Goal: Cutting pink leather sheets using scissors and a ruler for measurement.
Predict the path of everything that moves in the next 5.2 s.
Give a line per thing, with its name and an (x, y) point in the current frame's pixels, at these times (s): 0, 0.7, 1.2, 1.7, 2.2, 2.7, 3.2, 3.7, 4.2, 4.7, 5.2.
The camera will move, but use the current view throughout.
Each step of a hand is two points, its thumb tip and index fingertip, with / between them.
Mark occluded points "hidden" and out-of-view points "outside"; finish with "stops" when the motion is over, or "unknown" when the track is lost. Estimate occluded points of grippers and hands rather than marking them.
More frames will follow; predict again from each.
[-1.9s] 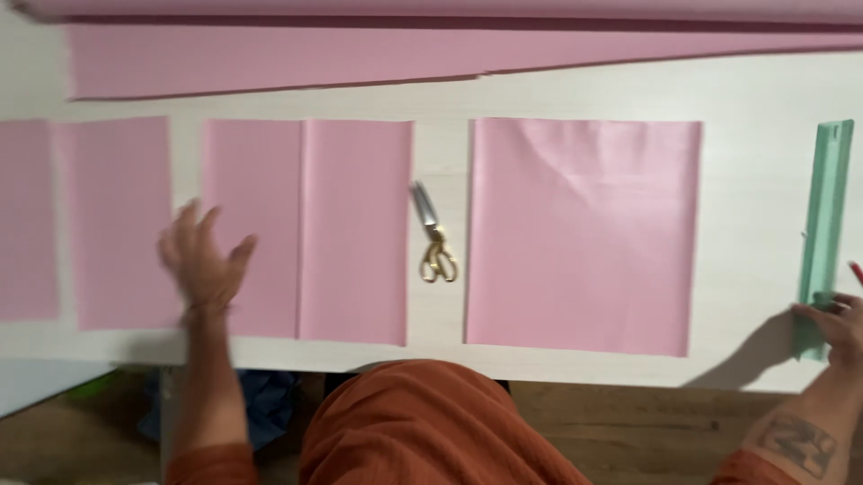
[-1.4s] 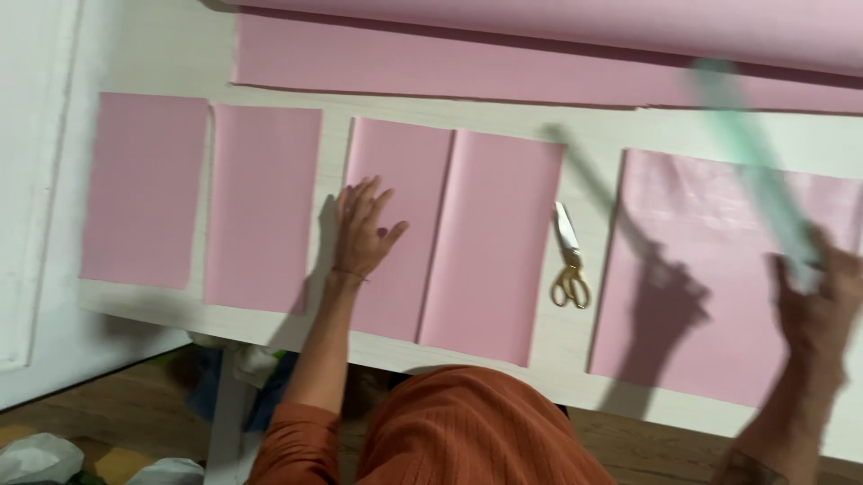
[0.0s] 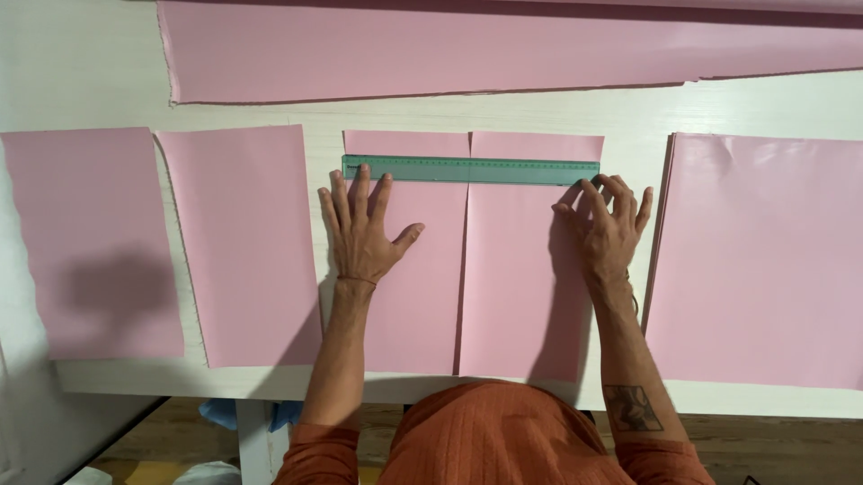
left hand: (423, 227)/(385, 174) (421, 228)/(382, 175) (485, 240)/(477, 159) (485, 243)/(482, 155) (487, 237)/(480, 153) (484, 238)/(478, 151) (483, 240)/(478, 149) stops
right hand: (557, 209)/(584, 184) (554, 209)/(581, 183) (549, 227)/(575, 167) (546, 227)/(573, 168) (547, 227)/(573, 166) (544, 229)/(576, 172) (545, 233)/(579, 173) stops

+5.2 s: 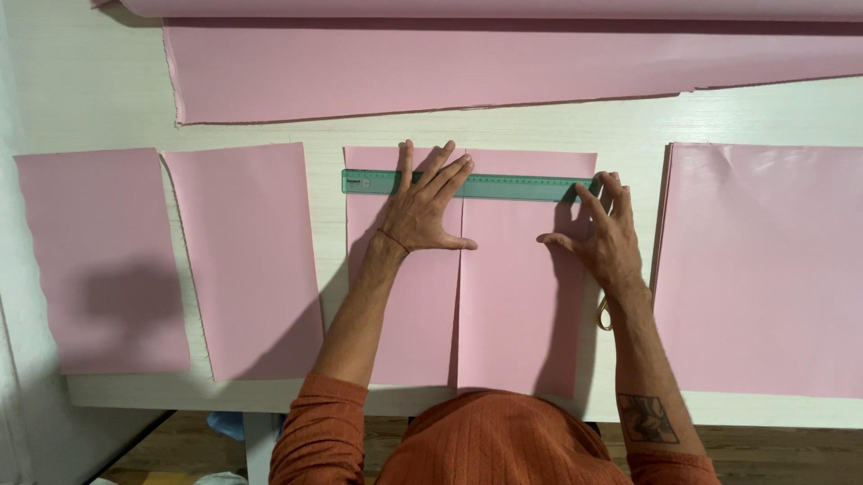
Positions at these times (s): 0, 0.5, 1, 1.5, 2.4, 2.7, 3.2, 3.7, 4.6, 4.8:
green ruler: (469, 186) (469, 186) (469, 186) (467, 186) (470, 173) (464, 156) (480, 160) stops
pink leather sheet with wavy edge: (104, 260) (104, 260) (104, 260) (104, 260) (104, 260) (104, 260) (141, 265) (121, 278) (112, 276) (112, 272)
pink leather sheet with frayed edge: (248, 260) (248, 260) (248, 260) (248, 260) (248, 260) (248, 260) (248, 260) (241, 263) (265, 248) (263, 252)
left hand: (477, 252)/(469, 162) (476, 253)/(469, 169) (477, 254)/(470, 170) (475, 257)/(471, 166) (484, 336)/(489, 308) (420, 356)/(412, 332) (224, 354)/(210, 338) (224, 364)/(200, 353) (220, 359)/(206, 354) (222, 357)/(207, 352)
right hand: (541, 249)/(578, 186) (540, 248)/(576, 185) (540, 249)/(575, 187) (539, 248)/(574, 187) (538, 236)/(567, 181) (538, 220)/(559, 170) (373, 331)/(358, 306) (321, 351)/(279, 327) (238, 257)/(195, 188) (236, 255)/(194, 179)

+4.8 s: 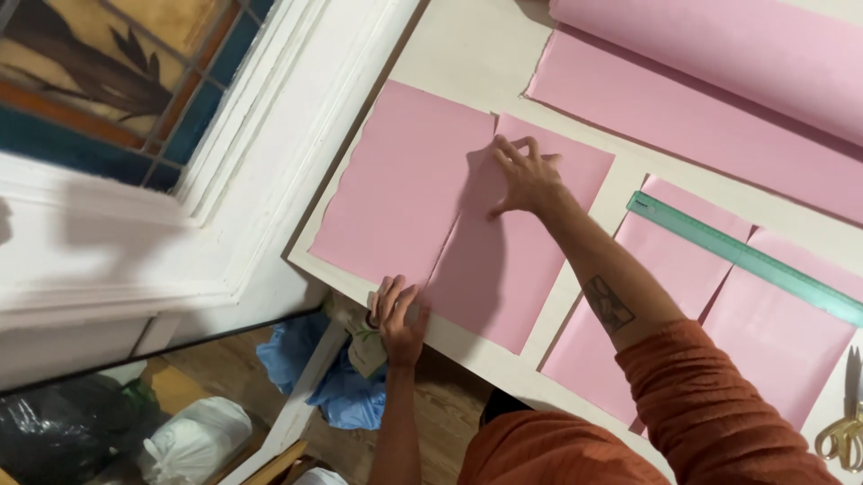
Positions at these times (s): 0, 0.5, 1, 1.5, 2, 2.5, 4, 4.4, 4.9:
gold-handled scissors: (848, 415) (848, 415) (848, 415) (848, 415) (848, 415) (848, 415) (787, 395) (798, 399) (803, 391)
pink leather sheet with frayed edge: (512, 234) (514, 237) (529, 239) (593, 268) (601, 319) (473, 280) (512, 267) stops
left hand: (426, 301)/(417, 290) (427, 304)/(419, 292) (427, 304)/(423, 302) (465, 329)/(458, 324) (475, 363)/(459, 346) (380, 310)/(374, 300) (648, 434)/(674, 408) (639, 436)/(665, 409) (632, 426)/(653, 396)
right hand: (490, 225)/(495, 151) (546, 195)/(562, 140) (616, 171)/(611, 171) (711, 224)/(701, 227) (715, 279)/(709, 278) (675, 352)/(671, 323) (785, 426)/(808, 422) (792, 431)/(820, 428) (799, 423)/(819, 418)

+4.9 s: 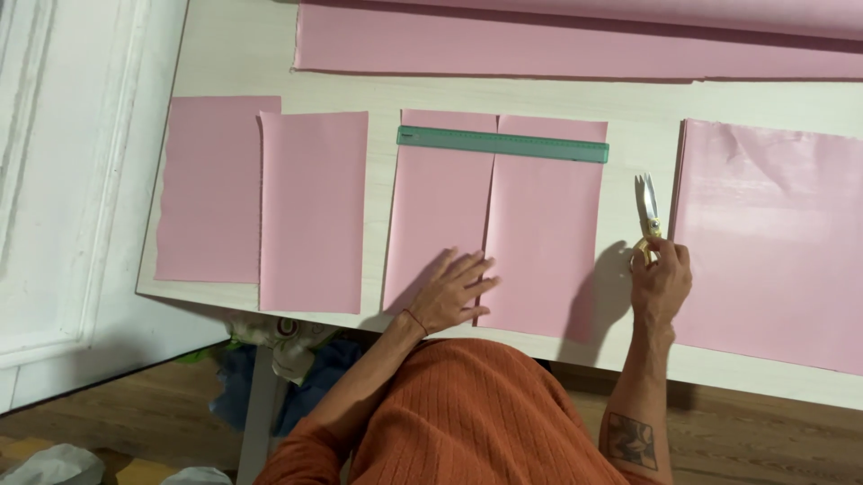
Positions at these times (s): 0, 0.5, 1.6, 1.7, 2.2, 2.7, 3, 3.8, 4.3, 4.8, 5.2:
green ruler: (502, 144) (502, 144) (502, 144) (502, 144) (429, 123) (466, 128) (552, 141) (498, 164) stops
gold-handled scissors: (650, 225) (624, 248) stops
pink leather sheet with wavy edge: (216, 189) (216, 189) (216, 189) (216, 189) (216, 189) (216, 189) (216, 189) (216, 189) (216, 189) (234, 217) (261, 210)
pink leather rectangle: (441, 217) (435, 216) (412, 218) (412, 220) hidden hidden hidden hidden hidden hidden hidden
pink leather rectangle: (545, 226) (530, 226) (465, 220) (465, 223) (454, 223) (452, 235) (512, 238) outside (731, 238) (705, 339) (705, 339)
left hand: (486, 310)/(494, 277) (416, 243)/(399, 201) (419, 234)/(419, 210) (419, 229)/(417, 209) (418, 234)/(412, 201) (422, 245)/(422, 217) (455, 252)/(460, 210) (811, 259)/(859, 175) (588, 302)/(595, 268) (315, 269)/(306, 248) (290, 280)/(269, 254)
right hand: (634, 250)/(647, 239) (551, 225)/(598, 192) (494, 215)/(528, 182) (491, 217)/(527, 183) (512, 165)/(524, 138) (534, 184)/(544, 161) (584, 220)/(595, 202) (857, 309)/outside (769, 301)/(818, 276) (521, 256)/(518, 231) (371, 311)/(357, 254)

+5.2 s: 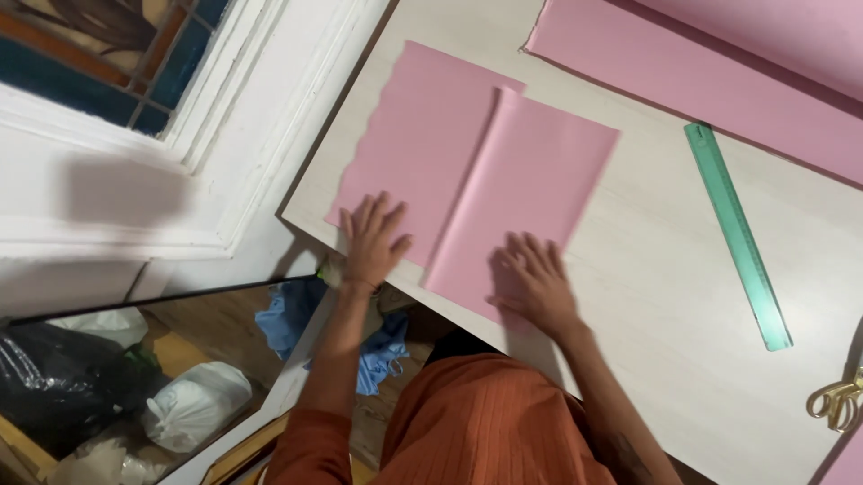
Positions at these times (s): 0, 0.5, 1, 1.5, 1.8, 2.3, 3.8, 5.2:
green ruler: (738, 236) (738, 236) (729, 228) (763, 217) (689, 190) (499, 220) (427, 207) (442, 209)
pink leather sheet with wavy edge: (418, 155) (491, 194) (501, 198) (501, 206) (491, 202) (489, 195) (448, 199) (453, 199)
pink leather sheet with frayed edge: (520, 209) (609, 245) (638, 246) stops
left hand: (413, 237)/(404, 202) (470, 278)/(461, 243) (529, 331)/(532, 288) (537, 327)/(542, 284) (486, 295)/(480, 256) (458, 239)/(443, 194) (444, 255)/(416, 199) (439, 252)/(416, 197)
right hand: (492, 305)/(504, 244) (565, 352)/(577, 286) (724, 312)/(754, 299) (759, 307)/(761, 310) (696, 297)/(725, 282) (561, 271)/(570, 240) (507, 270)/(522, 234) (523, 271)/(533, 249)

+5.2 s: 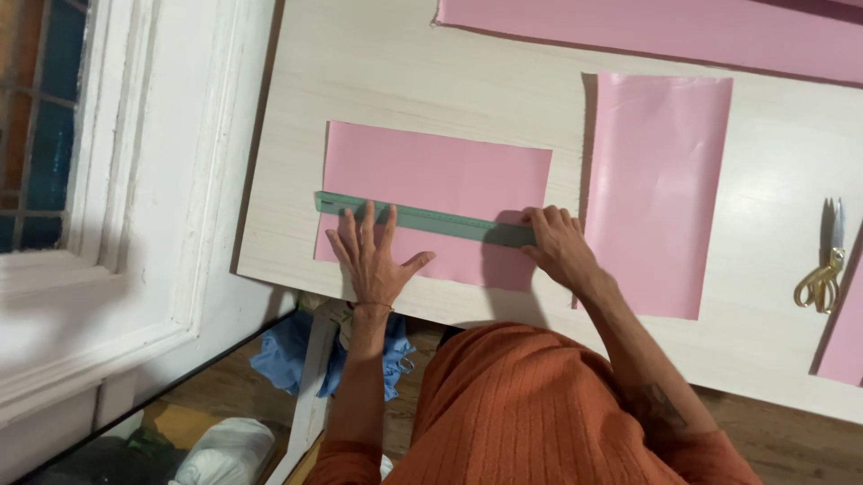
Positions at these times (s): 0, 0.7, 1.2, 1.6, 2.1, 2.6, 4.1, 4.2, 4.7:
green ruler: (429, 221) (723, 142) (769, 176) (657, 280) (667, 238) (662, 242) (646, 270) stops
pink leather sheet with wavy edge: (434, 203) (430, 177) stops
pink leather sheet with frayed edge: (653, 195) (653, 195) (701, 228) (709, 209) (710, 230) stops
left hand: (434, 256)/(393, 209) (516, 246)/(511, 224) (590, 255)/(596, 240) (564, 196)/(573, 183) (584, 295)/(587, 266) (581, 298)/(588, 269) (573, 308)/(571, 275) (575, 308)/(571, 273) (678, 317)/(696, 289)
right hand: (523, 249)/(525, 225) (781, 274)/(760, 268) (830, 305)/(821, 294) (808, 295)/(784, 287) (763, 231)/(775, 223) (758, 234)/(781, 233) (738, 288)/(760, 291) (755, 297)/(770, 296) outside

